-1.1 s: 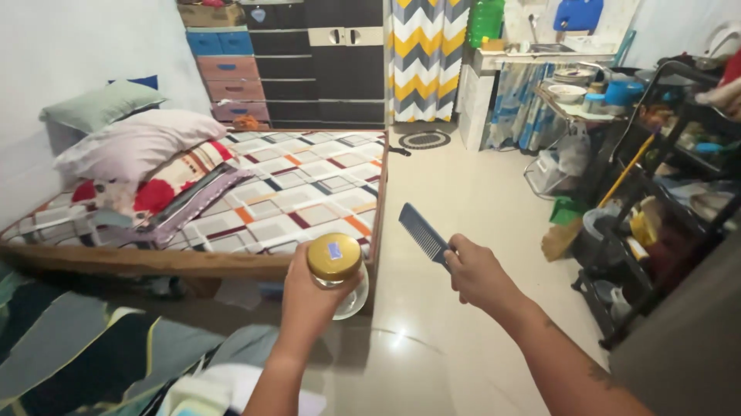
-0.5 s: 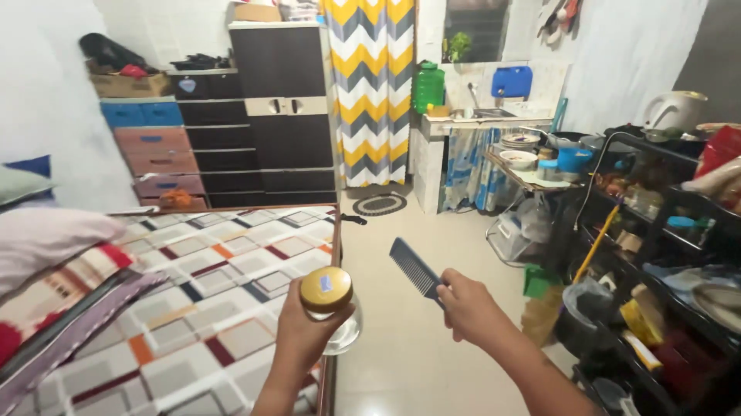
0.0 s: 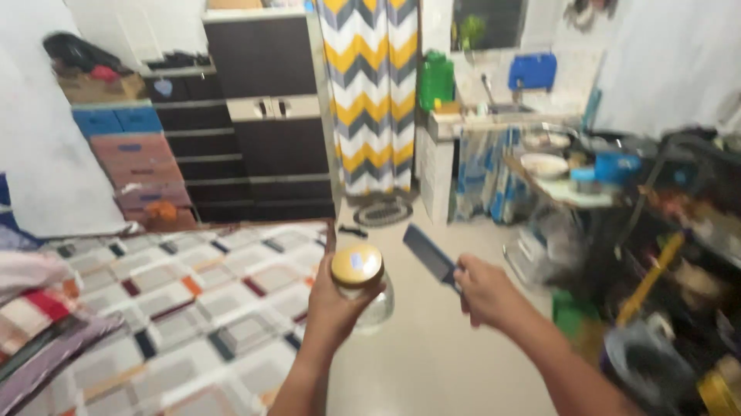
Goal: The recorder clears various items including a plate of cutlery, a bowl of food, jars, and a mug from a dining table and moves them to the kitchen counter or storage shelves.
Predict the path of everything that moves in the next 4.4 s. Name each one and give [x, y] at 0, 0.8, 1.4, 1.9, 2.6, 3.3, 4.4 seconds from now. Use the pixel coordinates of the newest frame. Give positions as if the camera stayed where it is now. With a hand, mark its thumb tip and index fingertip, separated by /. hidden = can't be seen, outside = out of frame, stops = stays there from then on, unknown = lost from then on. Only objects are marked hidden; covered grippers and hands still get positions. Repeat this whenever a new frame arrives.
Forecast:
glass jar with gold lid: [360, 281] [365, 150] [366, 115] [371, 99] [379, 91] [449, 80] [467, 99]
dark blue comb: [433, 257] [396, 142] [387, 112] [387, 97] [395, 91] [465, 81] [492, 88]
left hand: [382, 285]/[349, 257] [377, 147]/[360, 141] [374, 112]/[361, 109] [377, 96]/[367, 94] [384, 90]/[375, 86] [453, 80]/[448, 76] [473, 98]/[464, 96]
right hand: [456, 271]/[453, 278] [408, 146]/[408, 152] [395, 114]/[396, 118] [395, 100]/[395, 104] [400, 93]/[400, 96] [469, 82]/[469, 85] [495, 90]/[495, 91]

